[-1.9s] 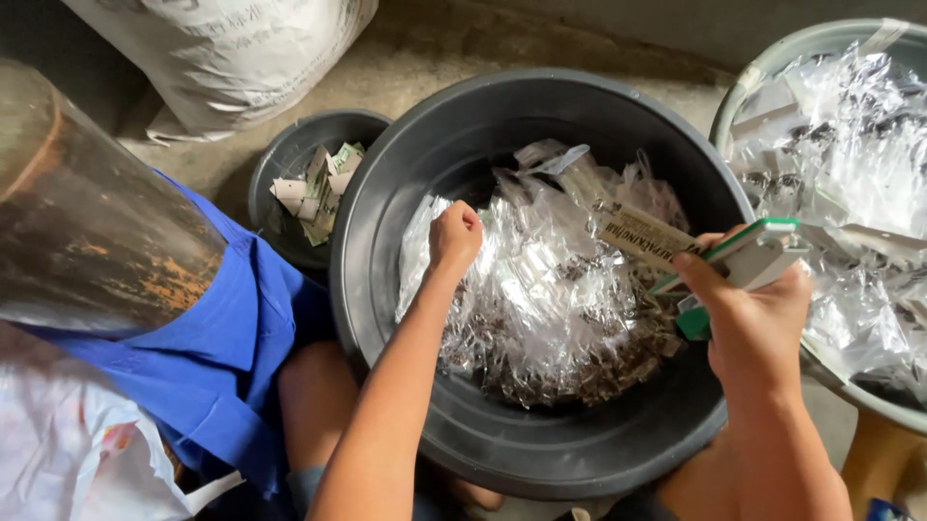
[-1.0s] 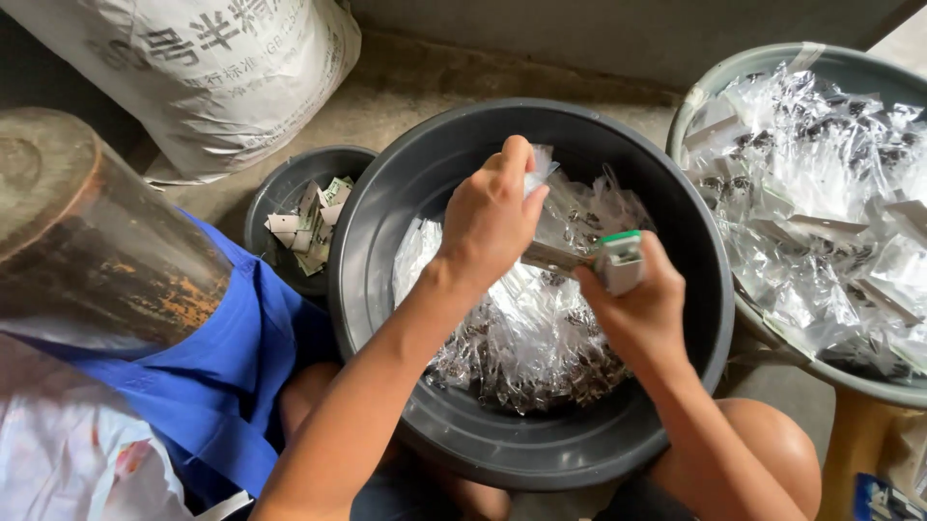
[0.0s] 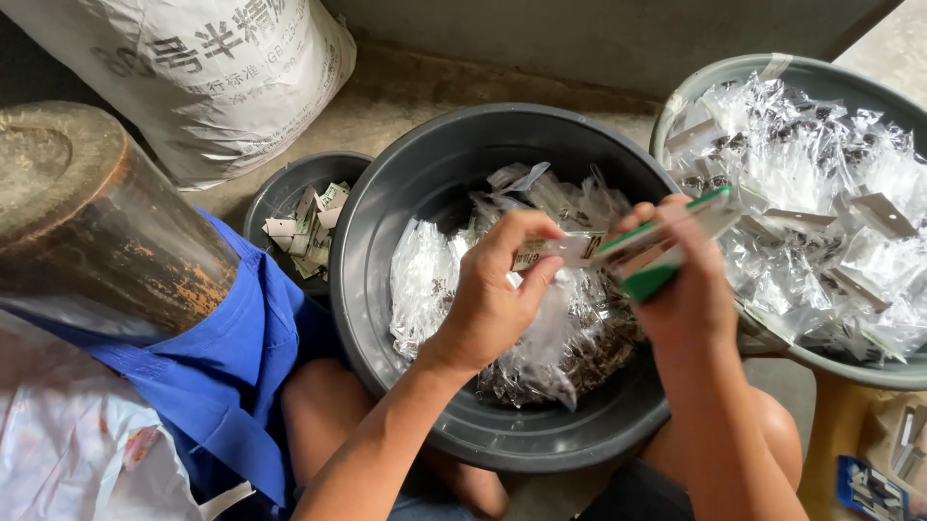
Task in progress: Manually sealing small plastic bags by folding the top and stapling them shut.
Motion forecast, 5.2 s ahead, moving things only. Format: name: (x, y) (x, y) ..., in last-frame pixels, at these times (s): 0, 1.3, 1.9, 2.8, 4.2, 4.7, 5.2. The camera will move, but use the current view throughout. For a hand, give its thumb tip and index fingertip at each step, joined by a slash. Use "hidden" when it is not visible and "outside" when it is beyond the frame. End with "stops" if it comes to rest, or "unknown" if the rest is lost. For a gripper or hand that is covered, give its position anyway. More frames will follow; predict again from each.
green and white stapler: (666, 240) (702, 237) (650, 254) (680, 242) (683, 232) (693, 235) (712, 238)
folded printed label card: (562, 250) (632, 227) (580, 257) (578, 231) (543, 268) (624, 222) (640, 224)
small clear plastic bag: (547, 316) (607, 254) (578, 287) hidden hidden hidden hidden
small clear plastic bag: hidden (497, 284) (532, 189) (554, 268) (537, 302) (591, 255) (609, 261)
left hand: (560, 259)/(561, 231) (505, 301)/(496, 301) (501, 218)/(514, 200) (577, 275)/(581, 243) (524, 276)/(522, 253) (497, 202)/(503, 199) (457, 255)/(471, 272)
right hand: (665, 211)/(666, 210) (657, 230)/(669, 226) (606, 265)/(631, 255) (602, 247)/(643, 246) (648, 219)/(651, 225) (646, 244)/(670, 237) (663, 242)/(688, 243)

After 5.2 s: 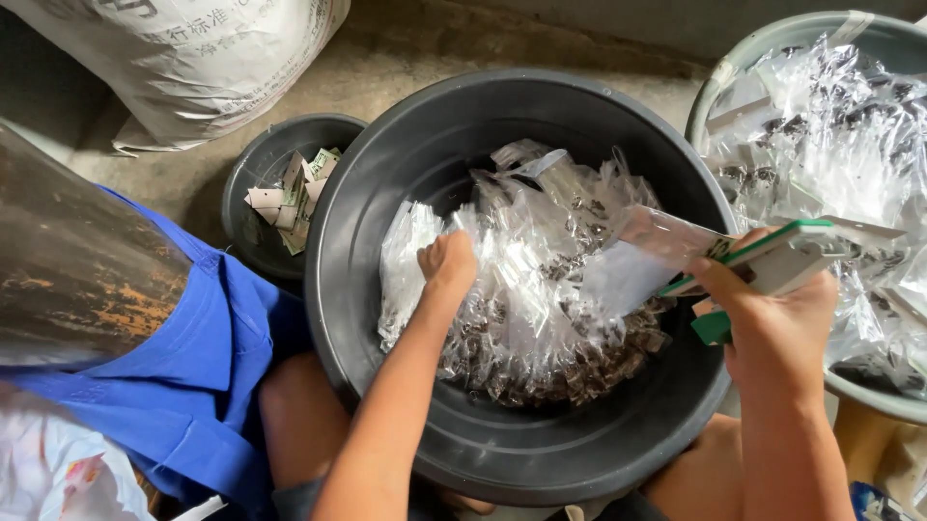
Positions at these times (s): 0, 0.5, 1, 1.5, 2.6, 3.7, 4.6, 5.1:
green and white stapler: (760, 263) (691, 257) (661, 258) (681, 282) (657, 231) (639, 241) (626, 251) (667, 284)
folded printed label card: (672, 237) (600, 236) (558, 242) (581, 286) (575, 288) (569, 302) (567, 297) (584, 261)
small clear plastic bag: (630, 278) (587, 267) hidden hidden hidden hidden hidden hidden
small clear plastic bag: (461, 227) (513, 136) (585, 210) (574, 326) (575, 337) (584, 349) (581, 343) (569, 308)
left hand: (456, 245)/(472, 264) (501, 168)/(491, 159) (569, 269)/(533, 218) (588, 358)/(603, 312) (582, 304)/(565, 289) (599, 313)/(576, 295) (568, 313)/(556, 299) (550, 274)/(550, 258)
right hand: (698, 261)/(729, 267) (629, 264)/(654, 255) (580, 258)/(612, 258) (613, 289)/(635, 279) (635, 192)/(633, 233) (631, 196)/(624, 232) (628, 206)/(617, 237) (607, 287)/(623, 274)

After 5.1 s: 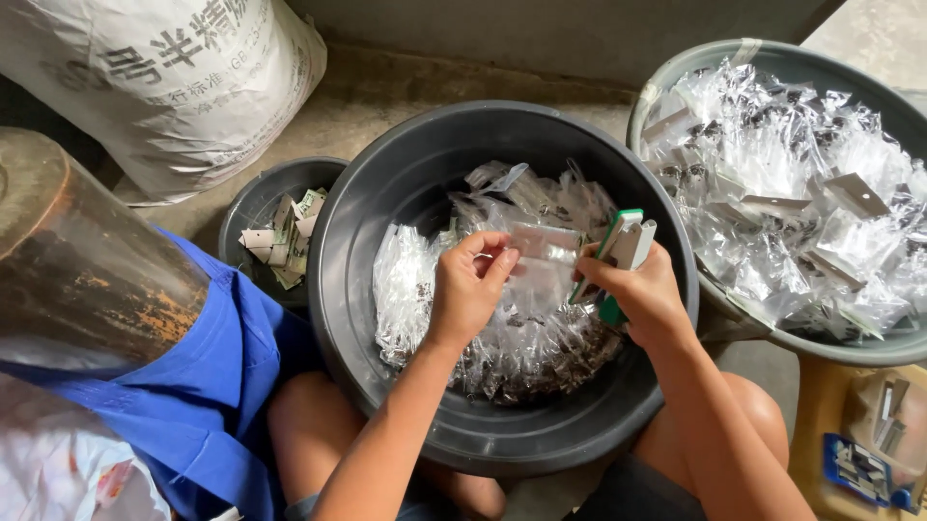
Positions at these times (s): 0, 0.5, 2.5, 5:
green and white stapler: (617, 253) (581, 269) (834, 48) hidden
folded printed label card: (546, 242) (541, 253) (787, 42) hidden
small clear plastic bag: (539, 284) (540, 271) (777, 33) hidden
left hand: (518, 254)/(517, 242) (570, 296)/(541, 234) (559, 273)/(566, 257) (329, 254)/(325, 251)
right hand: (568, 262)/(581, 250) (552, 272)/(575, 252) (860, 54)/(843, 35) unknown

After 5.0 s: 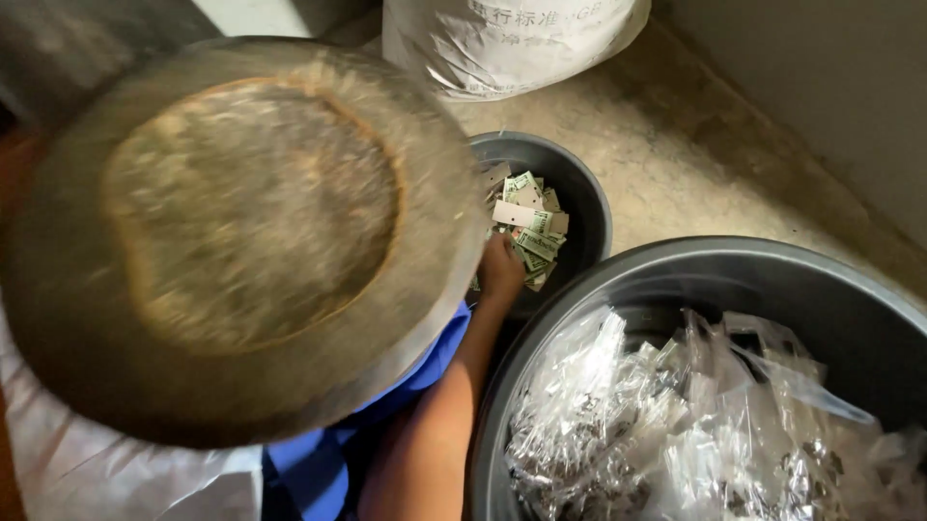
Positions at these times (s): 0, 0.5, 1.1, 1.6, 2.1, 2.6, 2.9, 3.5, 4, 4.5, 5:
folded printed label card: hidden hidden (656, 165) outside outside outside outside outside outside outside outside
small clear plastic bag: hidden hidden hidden hidden (585, 333) outside outside outside outside outside outside
left hand: (511, 253)/(510, 246) (503, 230)/(512, 211) (687, 216)/(665, 171) outside (594, 366)/(596, 378) outside outside outside outside outside (628, 357)/(620, 380)

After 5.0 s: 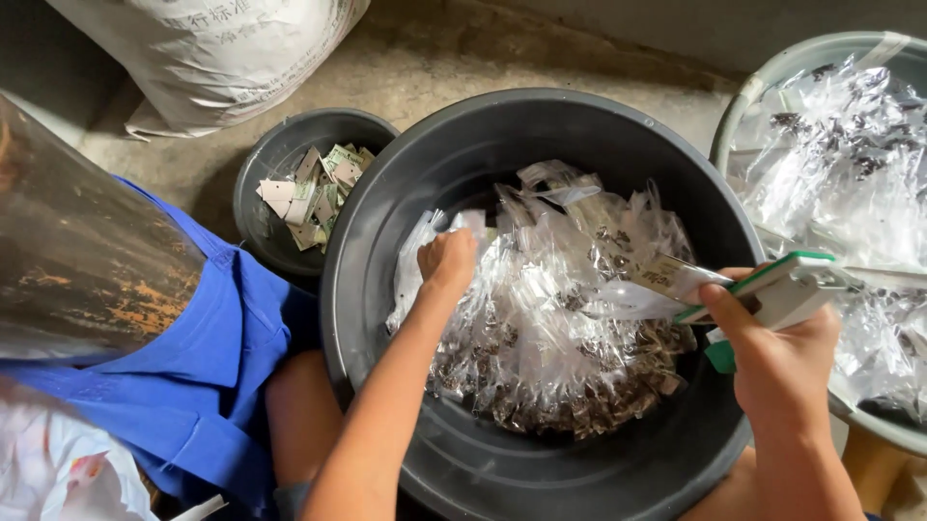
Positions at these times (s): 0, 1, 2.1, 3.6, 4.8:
green and white stapler: (765, 294) (817, 317) (715, 280) (722, 297) (716, 247)
folded printed label card: (681, 279) (663, 309) (595, 302) (632, 293) (617, 305)
small clear plastic bag: (466, 226) (633, 356) (583, 347) hidden hidden
small clear plastic bag: hidden hidden hidden (655, 242) (613, 362)
left hand: (464, 238)/(470, 259) (679, 333)/(689, 304) (579, 308)/(585, 298) (625, 316)/(593, 300) (633, 323)/(635, 308)
right hand: (710, 287)/(722, 279) (704, 306)/(750, 299) (662, 277)/(671, 275) (651, 282)/(684, 276) (694, 214)/(684, 253)

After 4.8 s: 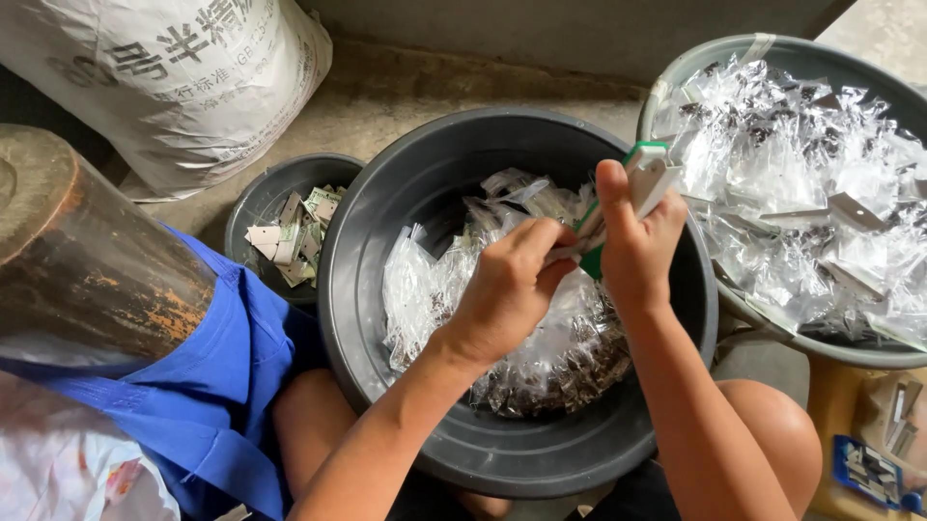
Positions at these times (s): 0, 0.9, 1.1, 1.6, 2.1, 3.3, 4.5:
green and white stapler: (630, 195) (616, 208) (610, 214) (647, 266) (651, 265) (642, 283) (866, 128)
folded printed label card: (565, 253) (566, 267) (558, 271) (575, 250) (576, 250) (571, 290) hidden
small clear plastic bag: (569, 300) (574, 306) (576, 308) (567, 292) (565, 294) (575, 321) (830, 103)
left hand: (581, 267)/(577, 251) (568, 271)/(557, 263) (576, 279)/(564, 269) (564, 262)/(537, 248) (578, 293)/(538, 241) (579, 299)/(591, 258) (446, 299)/(447, 288)
right hand: (607, 171)/(610, 207) (598, 177)/(600, 213) (587, 180)/(595, 220) (600, 271)/(624, 258) (594, 277)/(617, 265) (602, 298)/(620, 285) (860, 118)/(864, 117)

